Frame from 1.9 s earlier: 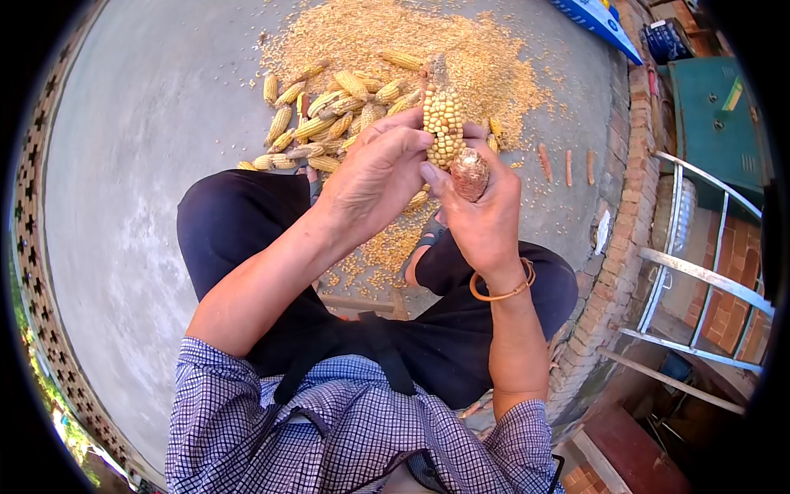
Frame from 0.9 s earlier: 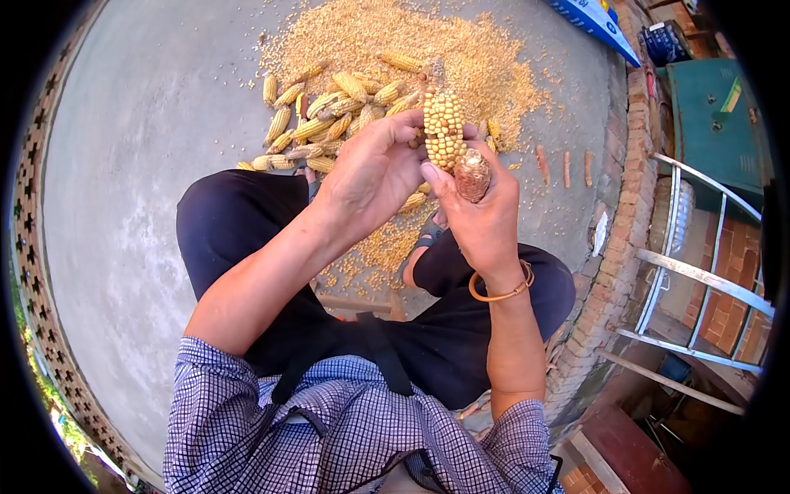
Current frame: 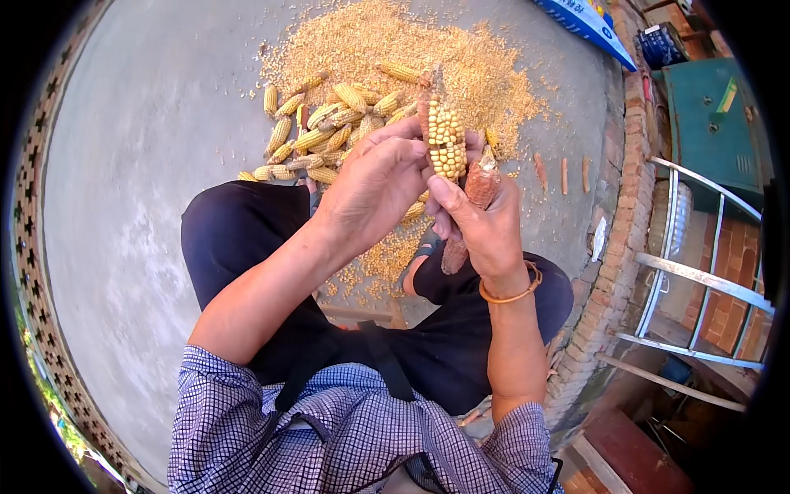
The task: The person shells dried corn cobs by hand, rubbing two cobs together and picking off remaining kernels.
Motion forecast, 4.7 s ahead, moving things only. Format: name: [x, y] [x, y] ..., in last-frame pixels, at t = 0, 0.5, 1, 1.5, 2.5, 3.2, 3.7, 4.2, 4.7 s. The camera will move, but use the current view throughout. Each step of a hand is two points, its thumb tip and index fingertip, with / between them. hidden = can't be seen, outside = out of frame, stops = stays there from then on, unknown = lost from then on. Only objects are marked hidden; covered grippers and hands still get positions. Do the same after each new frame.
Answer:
partly shelled yellow corn ear: [444, 132] [422, 139] [421, 144] [416, 149] [412, 153] [412, 153] [426, 153] [434, 147] [521, 134]
bare reddish corn cob: [470, 209] [461, 215] [462, 204] [444, 212] [436, 213] [436, 231] [442, 230] [451, 228] [498, 213]
left hand: [422, 133]/[459, 126] [381, 88]/[423, 81] [405, 105]/[430, 83] [394, 120]/[433, 87] [394, 127]/[430, 94] [388, 107]/[433, 89] [398, 99]/[441, 93] [408, 100]/[443, 98] [361, 75]/[441, 89]
right hand: [432, 179]/[433, 176] [414, 197]/[416, 176] [407, 203]/[430, 178] [393, 207]/[406, 194] [397, 207]/[404, 193] [402, 203]/[396, 197] [426, 196]/[405, 177] [423, 197]/[413, 183] [505, 161]/[484, 147]

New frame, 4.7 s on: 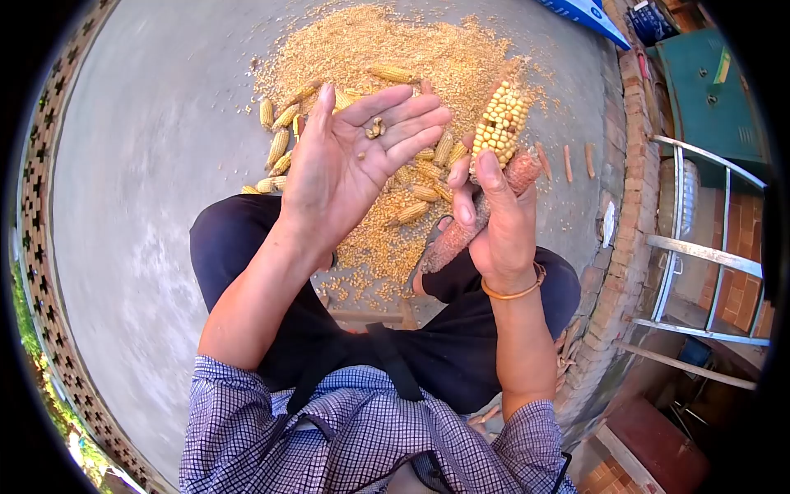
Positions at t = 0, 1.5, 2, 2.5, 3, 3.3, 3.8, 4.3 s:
partly shelled yellow corn ear: [500, 123] [534, 130] [439, 134] [459, 184] [475, 176] [474, 185] [477, 179] [468, 183]
bare reddish corn cob: [484, 207] [519, 232] [516, 199] [504, 193] [511, 193] [520, 193] [513, 189] [506, 194]
left hand: [331, 85]/[413, 88] [516, 64]/[506, 47] [424, 100]/[456, 121] [450, 145]/[481, 175] [465, 173]/[486, 158] [448, 161]/[478, 169] [445, 164]/[484, 170] [448, 167]/[477, 175]
right hand: [485, 154]/[465, 142] [513, 180]/[496, 177] [499, 146]/[493, 140] [503, 137]/[485, 129] [524, 133]/[495, 140] [527, 141]/[506, 141] [529, 137]/[504, 141] [516, 141]/[500, 147]

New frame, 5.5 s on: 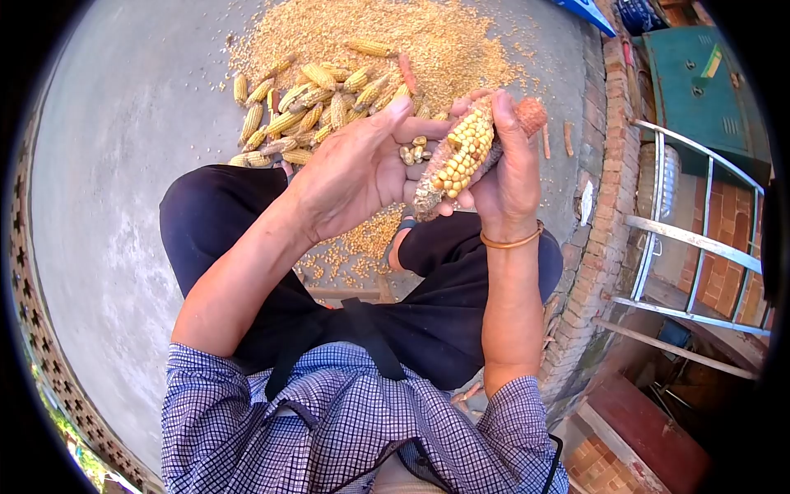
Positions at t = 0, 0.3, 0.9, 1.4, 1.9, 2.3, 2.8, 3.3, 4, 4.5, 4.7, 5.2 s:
partly shelled yellow corn ear: [458, 152] [469, 153] [494, 150] [491, 154] [485, 155] [480, 149] [471, 138] [464, 138] [458, 152] [483, 149] [506, 142] [481, 125]
bare reddish corn cob: [494, 146] [504, 143] [516, 146] [515, 149] [519, 146] [508, 155] [507, 147] [507, 149] [496, 145] [515, 145] [518, 154] [503, 154]
small handful of yellow corn kernels: [415, 151] [414, 153] [404, 147] [395, 140] [391, 134] hidden hidden hidden hidden hidden hidden hidden
left hand: [397, 83]/[460, 130] [388, 86]/[459, 131] [379, 82]/[452, 116] [396, 104]/[444, 108] [395, 103]/[428, 113] [390, 105]/[412, 114] [432, 141]/[460, 135] [423, 145]/[453, 141] [417, 138]/[449, 141] [390, 109]/[438, 127] [364, 84]/[439, 113] [309, 67]/[328, 51]
right hand: [504, 95]/[479, 104] [519, 95]/[485, 95] [539, 97]/[506, 91] [539, 98]/[503, 94] [534, 98]/[502, 102] [529, 94]/[505, 101] [519, 93]/[501, 103] [513, 96]/[501, 105] [503, 94]/[473, 98] [531, 97]/[498, 95] [550, 101]/[520, 91] [532, 95]/[514, 101]

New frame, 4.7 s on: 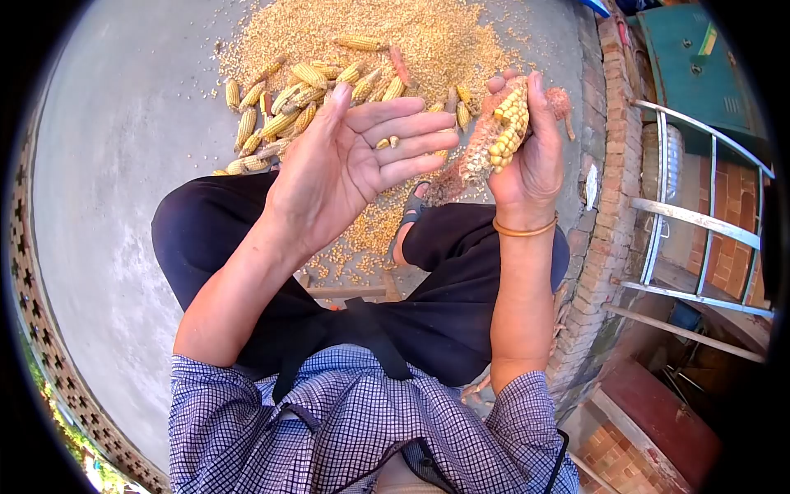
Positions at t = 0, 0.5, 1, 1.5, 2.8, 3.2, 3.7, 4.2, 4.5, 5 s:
partly shelled yellow corn ear: [500, 130] [473, 113] [502, 135] [450, 131] [432, 138] [416, 148] [415, 151] [403, 156] [414, 153] [406, 155]
bare reddish corn cob: [513, 141] [498, 142] [546, 137] [492, 133] [478, 129] [467, 137] [472, 144] [461, 145] [472, 141] [463, 140]
left hand: [342, 80]/[425, 104] [287, 68]/[307, 50] [630, 302]/[685, 251] [407, 109]/[443, 113] [396, 107]/[443, 122] [407, 118]/[433, 128] [394, 108]/[425, 125] [396, 108]/[423, 134] [405, 106]/[437, 136] [393, 110]/[429, 137]
right hand: [544, 82]/[512, 74] [524, 78]/[506, 85] [557, 91]/[527, 87] [497, 78]/[479, 83] [484, 83]/[453, 84] [449, 96]/[431, 92] [441, 105]/[431, 97] [431, 107]/[425, 101] [446, 103]/[435, 98] [436, 98]/[428, 100]

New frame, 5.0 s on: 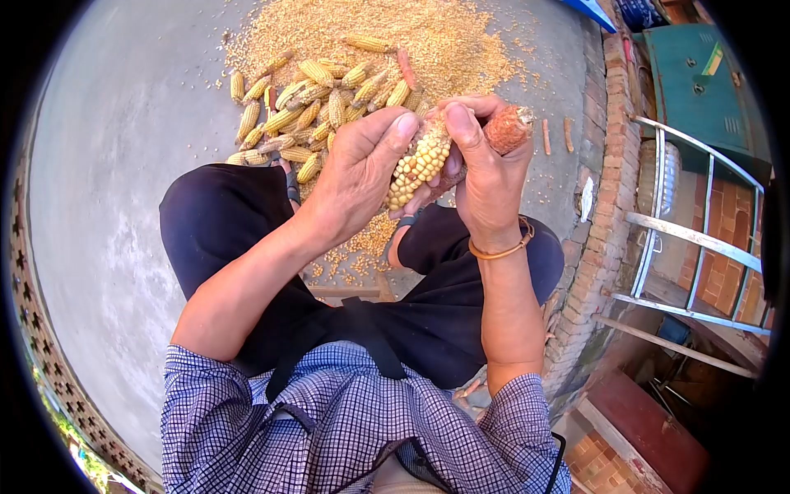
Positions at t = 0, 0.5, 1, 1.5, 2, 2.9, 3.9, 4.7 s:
partly shelled yellow corn ear: [420, 161] [435, 151] [434, 153] [430, 154] [434, 154] [432, 150] [427, 148] [429, 159]
left hand: [412, 116]/[442, 145] [425, 131]/[456, 134] [413, 131]/[448, 130] [414, 136]/[448, 134] [419, 152]/[443, 126] [421, 142]/[433, 130] [419, 156]/[434, 133] [406, 140]/[445, 142]
right hand: [454, 108]/[444, 108] [476, 102]/[461, 104] [478, 101]/[463, 108] [474, 100]/[459, 105] [475, 103]/[461, 109] [467, 103]/[460, 105] [456, 95]/[454, 108] [460, 96]/[452, 106]

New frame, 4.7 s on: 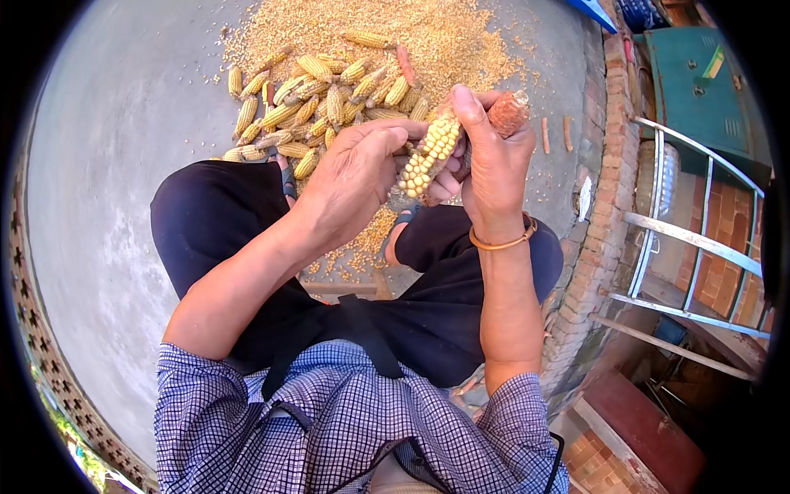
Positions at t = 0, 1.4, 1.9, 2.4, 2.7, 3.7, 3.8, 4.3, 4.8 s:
partly shelled yellow corn ear: [430, 154] [429, 153] [432, 157] [446, 150] [444, 152] [439, 154] [431, 158] [424, 155] [427, 162]
bare reddish corn cob: [479, 142] [476, 139] [473, 139] [489, 137] [489, 139] [487, 137] [480, 140] [488, 145] [495, 150]
left hand: [407, 135]/[446, 137] [407, 136]/[449, 136] [408, 138]/[439, 133] [422, 160]/[451, 143] [426, 172]/[461, 144] [426, 141]/[457, 145] [429, 147]/[454, 147] [419, 149]/[447, 135] [408, 150]/[449, 137]
right hand: [462, 90]/[454, 100] [464, 94]/[448, 98] [461, 88]/[445, 89] [476, 89]/[464, 90] [471, 92]/[464, 95] [466, 97]/[457, 94] [455, 98]/[450, 95] [454, 105]/[447, 95] [460, 118]/[451, 99]

